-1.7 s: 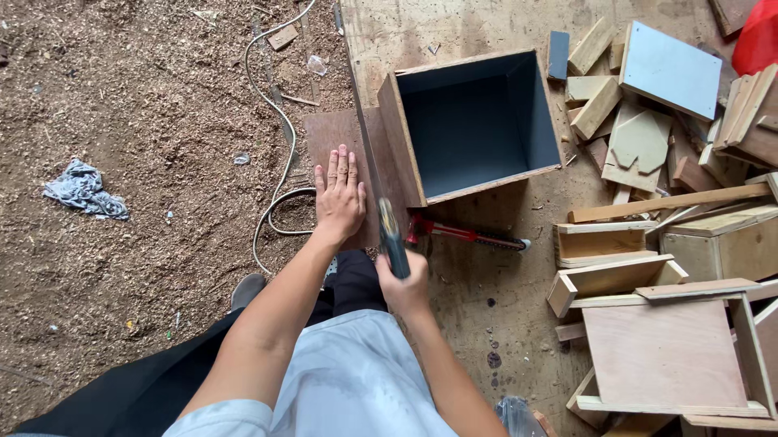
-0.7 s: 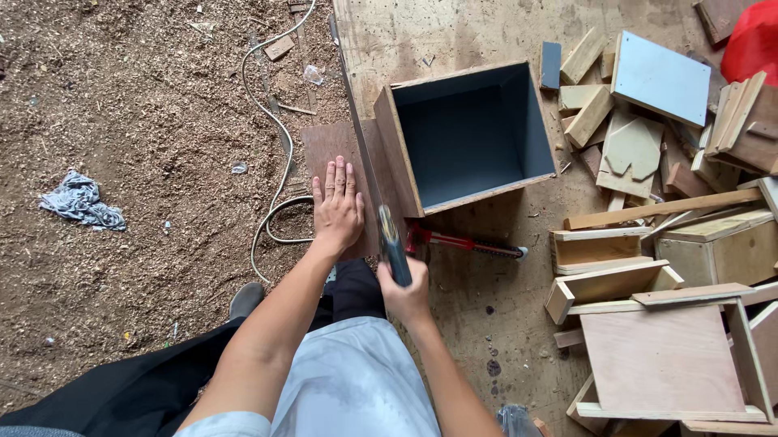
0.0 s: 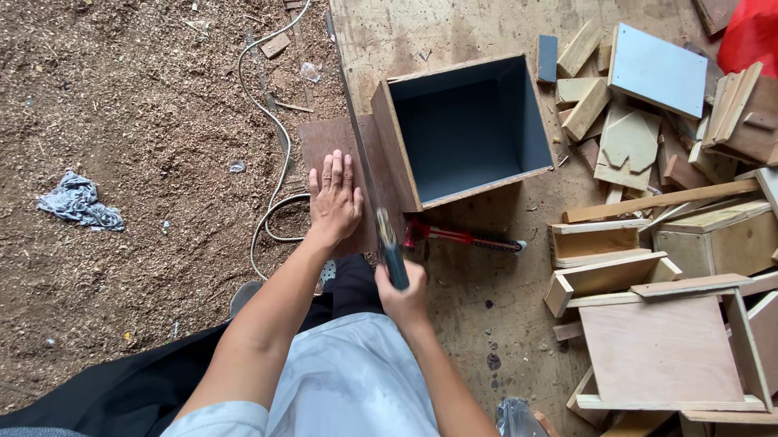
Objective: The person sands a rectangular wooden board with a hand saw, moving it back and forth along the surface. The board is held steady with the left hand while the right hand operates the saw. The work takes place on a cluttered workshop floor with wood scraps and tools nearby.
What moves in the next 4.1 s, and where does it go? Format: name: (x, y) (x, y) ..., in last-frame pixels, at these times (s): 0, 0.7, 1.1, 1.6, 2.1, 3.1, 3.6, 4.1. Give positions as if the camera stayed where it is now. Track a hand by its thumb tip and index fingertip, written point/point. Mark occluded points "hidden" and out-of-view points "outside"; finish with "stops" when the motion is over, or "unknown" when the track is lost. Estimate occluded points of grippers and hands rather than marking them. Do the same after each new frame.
hand saw with dark handle: (373, 187) (372, 167) (383, 220) (383, 220) (369, 165) (385, 232) (369, 179) (369, 184)
right hand: (380, 266)/(387, 281) (377, 248)/(386, 261) (393, 295)/(399, 309) (390, 300)/(398, 314) (375, 242)/(383, 256) (393, 312)/(400, 328) (377, 261)/(386, 274) (375, 262)/(381, 274)

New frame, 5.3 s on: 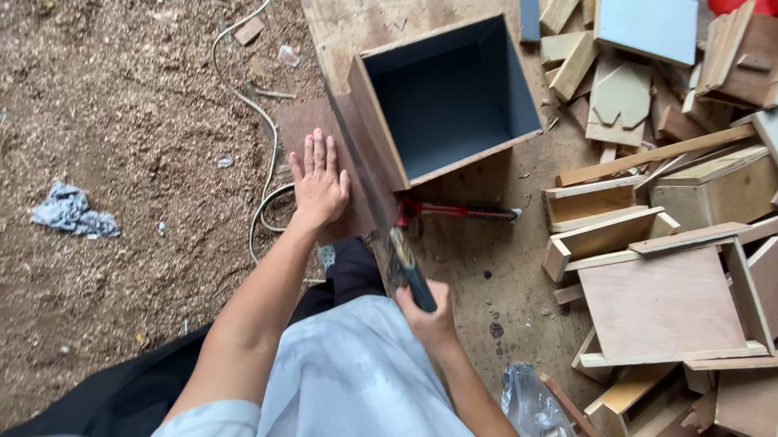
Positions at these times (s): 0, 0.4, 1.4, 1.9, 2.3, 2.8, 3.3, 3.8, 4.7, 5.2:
hand saw with dark handle: (382, 216) (353, 156) (377, 215) (354, 151) (373, 202) (367, 197) (348, 147) (354, 162) stops
right hand: (398, 292)/(407, 307) (368, 233)/(377, 245) (391, 294)/(401, 308) (368, 224)/(377, 237) (391, 278)/(401, 292) (382, 276)/(389, 288) (362, 224)/(372, 236) (368, 236)/(378, 250) stops

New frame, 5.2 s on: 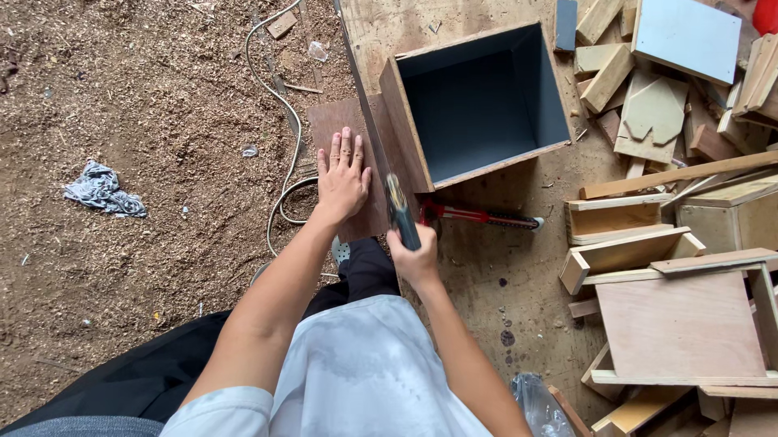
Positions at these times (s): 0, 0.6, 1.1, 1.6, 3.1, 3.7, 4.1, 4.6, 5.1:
hand saw with dark handle: (383, 158) (386, 178) (398, 223) (386, 183) (392, 196) (383, 160) (391, 193) (394, 206) (385, 167)
right hand: (390, 232)/(399, 245) (392, 253)/(400, 267) (405, 302)/(417, 316) (394, 262)/(403, 275) (402, 276)/(410, 291) (393, 235)/(399, 248) (402, 269)/(411, 283) (406, 285)/(416, 300) (394, 243)/(403, 256)

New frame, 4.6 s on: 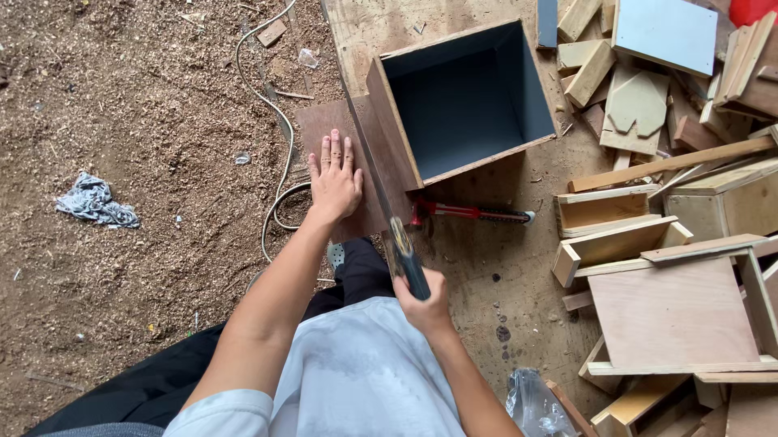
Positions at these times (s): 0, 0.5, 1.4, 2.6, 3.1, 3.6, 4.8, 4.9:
hand saw with dark handle: (383, 200) (372, 161) (382, 210) (366, 148) (373, 176) (386, 214) (373, 179) (381, 212)
right hand: (397, 279)/(408, 294) (384, 237)/(393, 250) (396, 290)/(406, 305) (377, 227)/(385, 240) (385, 253)/(393, 266) (397, 292)/(408, 309) (381, 256)/(389, 270) (389, 290)/(398, 306)

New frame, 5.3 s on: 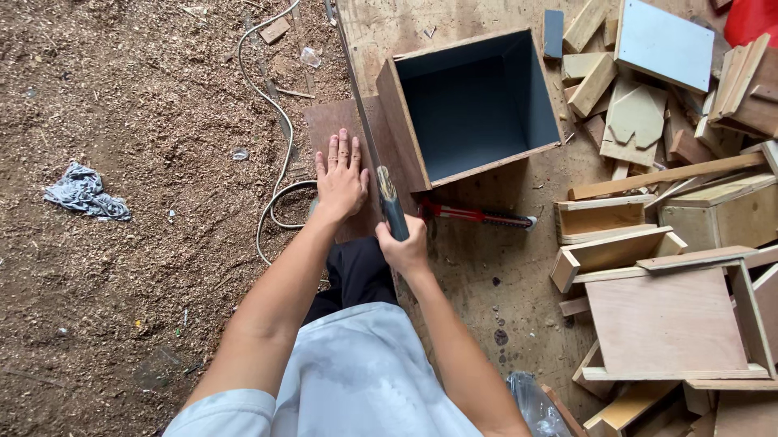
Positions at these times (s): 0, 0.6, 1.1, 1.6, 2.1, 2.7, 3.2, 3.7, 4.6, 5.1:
hand saw with dark handle: (374, 149) (377, 177) (395, 231) (381, 172) (376, 149) (380, 194) (389, 218) (374, 153) (386, 215) (376, 157)
right hand: (380, 223)/(389, 237) (385, 255)/(392, 267) (401, 306)/(410, 321) (386, 248)/(394, 261) (384, 223)/(390, 235) (386, 271)/(393, 284) (393, 296)/(402, 312) (380, 230)/(389, 243) (393, 291)/(401, 305) (384, 231)/(391, 244)

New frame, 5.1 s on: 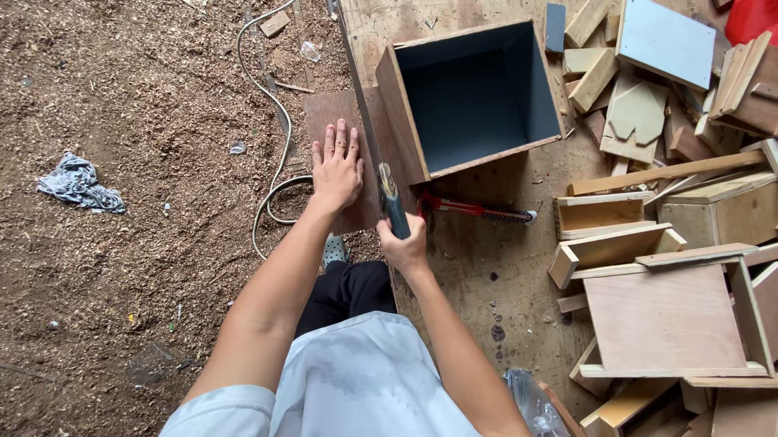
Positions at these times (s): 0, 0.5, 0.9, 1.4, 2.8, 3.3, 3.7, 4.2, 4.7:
hand saw with dark handle: (376, 146) (385, 192) (379, 158) (375, 160) (389, 214) (381, 185) (382, 169) (384, 175) (388, 177)
right hand: (382, 222)/(389, 235) (392, 268)/(400, 283) (386, 236)/(392, 250) (382, 238)/(391, 252) (398, 295)/(406, 311) (388, 266)/(394, 278) (389, 247)/(394, 259) (393, 254)/(403, 250) (410, 251)/(413, 254)

